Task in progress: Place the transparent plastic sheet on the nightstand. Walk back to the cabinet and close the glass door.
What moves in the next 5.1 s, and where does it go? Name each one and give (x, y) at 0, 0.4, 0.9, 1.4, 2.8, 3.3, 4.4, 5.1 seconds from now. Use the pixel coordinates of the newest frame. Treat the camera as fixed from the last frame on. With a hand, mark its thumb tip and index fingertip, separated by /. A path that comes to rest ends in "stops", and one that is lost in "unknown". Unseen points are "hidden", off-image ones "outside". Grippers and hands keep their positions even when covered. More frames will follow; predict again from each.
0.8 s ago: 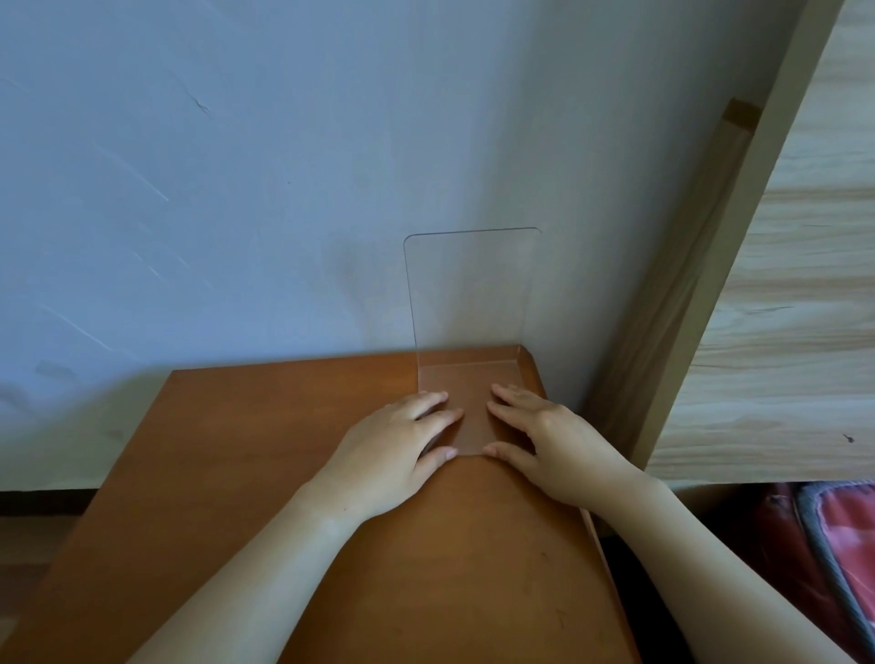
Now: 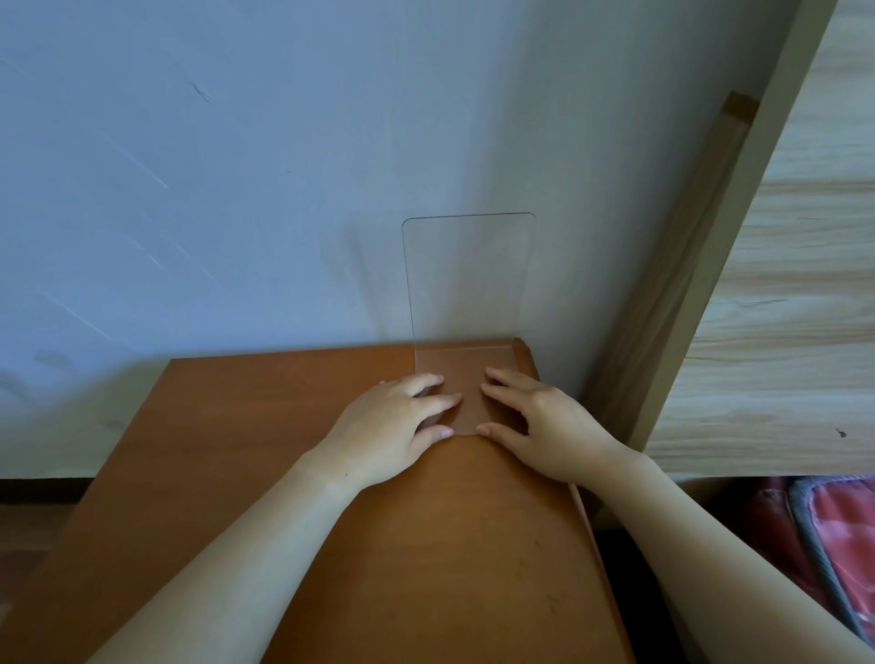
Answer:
transparent plastic sheet: (466, 320) (472, 301) (472, 301) (472, 301) (472, 301) hidden hidden hidden
left hand: (450, 422)/(463, 388) (452, 422)/(463, 391) (441, 340)/(451, 305) unknown
right hand: (474, 424)/(473, 370) (474, 423)/(473, 375) (476, 359)/(480, 283) unknown

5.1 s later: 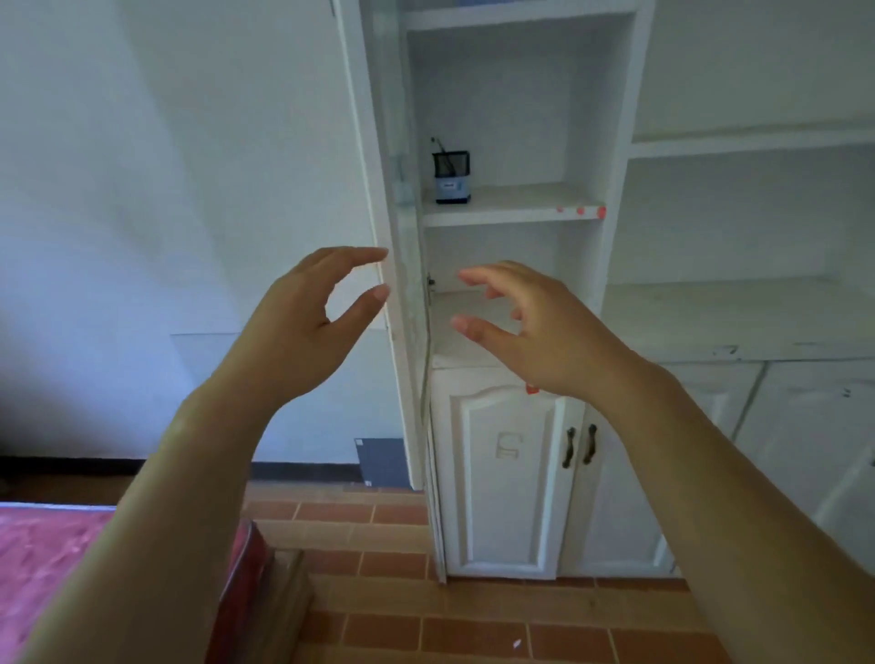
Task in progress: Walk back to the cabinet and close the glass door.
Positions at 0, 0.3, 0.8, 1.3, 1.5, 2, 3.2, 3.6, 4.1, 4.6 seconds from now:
white-framed glass cabinet door: (387, 151) (387, 151) (355, 48) outside outside outside (531, 29) (517, 33) (514, 36) (532, 37)
left hand: (382, 284)/(388, 244) (346, 198)/(348, 162) (324, 185)/(332, 152) (366, 148)/(375, 110) (437, 106)/(437, 57) (572, 108)/(571, 45) (578, 141)/(577, 94) (576, 133)/(570, 98) (568, 145)/(568, 101) (572, 143)/(569, 99)
right hand: (453, 314)/(451, 267) (407, 214)/(412, 161) (350, 146)/(375, 44) (395, 142)/(409, 40) (478, 135)/(498, 35) (627, 113)/(653, 31) (602, 152)/(631, 72) (593, 151)/(615, 78) (590, 156)/(610, 83) (595, 149)/(610, 82)

